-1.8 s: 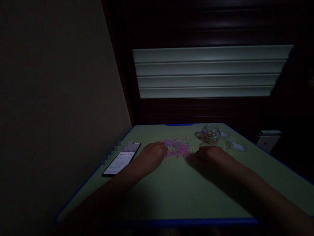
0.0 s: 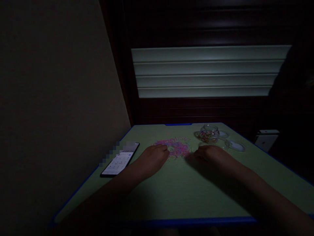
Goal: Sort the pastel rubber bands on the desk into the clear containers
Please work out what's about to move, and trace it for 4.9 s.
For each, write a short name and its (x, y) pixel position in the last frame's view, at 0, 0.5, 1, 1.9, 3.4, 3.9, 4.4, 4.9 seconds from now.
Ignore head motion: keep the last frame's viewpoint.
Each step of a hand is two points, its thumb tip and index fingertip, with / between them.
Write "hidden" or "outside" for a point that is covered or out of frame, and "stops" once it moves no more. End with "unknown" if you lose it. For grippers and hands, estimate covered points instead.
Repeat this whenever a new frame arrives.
small pastel rubber band: hidden (173, 151) (178, 155) (182, 157) (220, 137) hidden hidden hidden
left hand: (167, 156)/(166, 159) (173, 152)/(175, 155) (180, 153)/(180, 155) (182, 155)/(181, 158) (178, 162)/(177, 164) (177, 162)/(177, 164) (175, 157)/(174, 160) (164, 153)/(167, 156)
right hand: (197, 158)/(197, 162) (196, 158)/(195, 161) (192, 159)/(190, 161) (191, 160)/(189, 162) (225, 140)/(224, 142) (226, 140)/(222, 142) (203, 146)/(201, 149) (200, 156)/(200, 161)

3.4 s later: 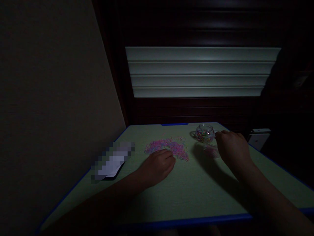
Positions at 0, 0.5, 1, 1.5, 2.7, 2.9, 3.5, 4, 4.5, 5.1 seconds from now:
small pastel rubber band: hidden hidden hidden hidden (170, 158) (171, 157) (167, 157) (173, 155) (176, 159) (178, 158)
left hand: (173, 162)/(173, 165) (173, 162)/(173, 165) (170, 158)/(170, 160) (160, 154)/(163, 156) (165, 163)/(166, 166) (167, 161)/(168, 164) (173, 158)/(176, 159) (173, 156)/(174, 157) (175, 157)/(175, 158) (177, 158)/(176, 159)
right hand: (220, 140)/(219, 141) (221, 139)/(217, 141) (198, 146)/(197, 148) (196, 156)/(195, 161) (193, 156)/(193, 161) (193, 157)/(193, 161) (189, 159)/(190, 163) (187, 161)/(187, 163) (182, 166)/(183, 163) (186, 162)/(182, 163)

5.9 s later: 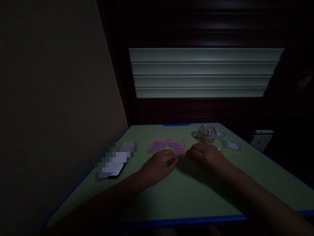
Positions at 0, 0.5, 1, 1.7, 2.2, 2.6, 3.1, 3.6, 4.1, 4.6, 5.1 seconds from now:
small pastel rubber band: (185, 155) (206, 136) (213, 138) hidden hidden hidden hidden hidden hidden hidden hidden
small pastel rubber band: hidden hidden hidden hidden hidden hidden hidden hidden (171, 154) (174, 154) (181, 157)
left hand: (176, 161)/(177, 164) (173, 160)/(172, 164) (173, 160)/(172, 164) (170, 157)/(169, 160) (167, 156)/(167, 158) (167, 158)/(168, 159) (165, 157)/(166, 159) (165, 158)/(167, 160) (166, 158)/(169, 159) (169, 158)/(172, 160) (177, 163)/(178, 163)
right hand: (191, 156)/(188, 157) (212, 141)/(209, 141) (219, 141)/(218, 141) (200, 148)/(199, 150) (196, 155)/(196, 160) (196, 156)/(195, 160) (195, 156)/(195, 160) (195, 156)/(195, 160) (195, 156)/(195, 160) (193, 157)/(193, 160) (188, 161)/(186, 162)

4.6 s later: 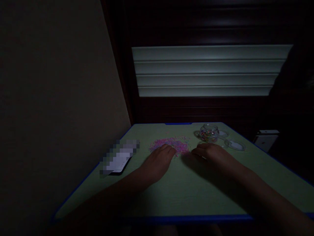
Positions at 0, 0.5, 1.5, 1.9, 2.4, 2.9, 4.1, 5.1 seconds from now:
small pastel rubber band: (176, 153) (183, 155) (184, 156) (189, 153) (210, 136) (218, 137) hidden hidden
left hand: (171, 156)/(174, 158) (179, 161)/(180, 161) (180, 162)/(180, 163) (179, 161)/(178, 162) (177, 161)/(176, 162) (177, 160)/(176, 162) (166, 152)/(167, 154) (163, 155)/(167, 155)
right hand: (195, 155)/(195, 159) (190, 159)/(188, 160) (191, 160)/(187, 162) (195, 155)/(194, 157) (215, 139)/(213, 140) (224, 139)/(222, 143) (198, 155)/(199, 161) (197, 156)/(198, 161)

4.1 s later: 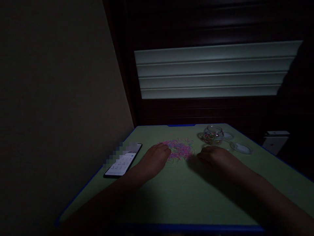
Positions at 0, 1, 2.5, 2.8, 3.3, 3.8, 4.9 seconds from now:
small pastel rubber band: hidden hidden hidden (172, 155) (175, 156) (178, 157) (187, 161)
left hand: (169, 155)/(169, 157) (166, 157)/(170, 157) (171, 155)/(172, 159) (171, 155)/(174, 158) (174, 157)/(175, 160) (177, 159)/(179, 161) (183, 168)/(183, 170)
right hand: (202, 158)/(203, 164) (201, 159)/(201, 164) (198, 160)/(200, 165) (198, 161)/(200, 165) (198, 161)/(198, 165) (197, 161)/(197, 164) (196, 164)/(193, 167)

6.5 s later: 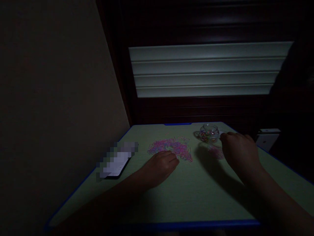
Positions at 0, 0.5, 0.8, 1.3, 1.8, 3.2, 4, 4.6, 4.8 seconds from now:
small pastel rubber band: hidden hidden hidden hidden hidden hidden (175, 155) (182, 157) (183, 158)
left hand: (177, 165)/(175, 167) (177, 164)/(175, 167) (177, 164)/(174, 167) (172, 159)/(170, 161) (166, 155)/(167, 157) (164, 157)/(164, 161) (174, 159)/(174, 162) (179, 164)/(179, 166) (179, 165)/(180, 166)
right hand: (228, 141)/(225, 144) (227, 143)/(225, 146) (222, 142)/(221, 144) (199, 156)/(199, 161) (197, 158)/(199, 163) (196, 159)/(196, 163) (193, 159)/(190, 160) (191, 160)/(190, 163) (192, 160)/(191, 164)

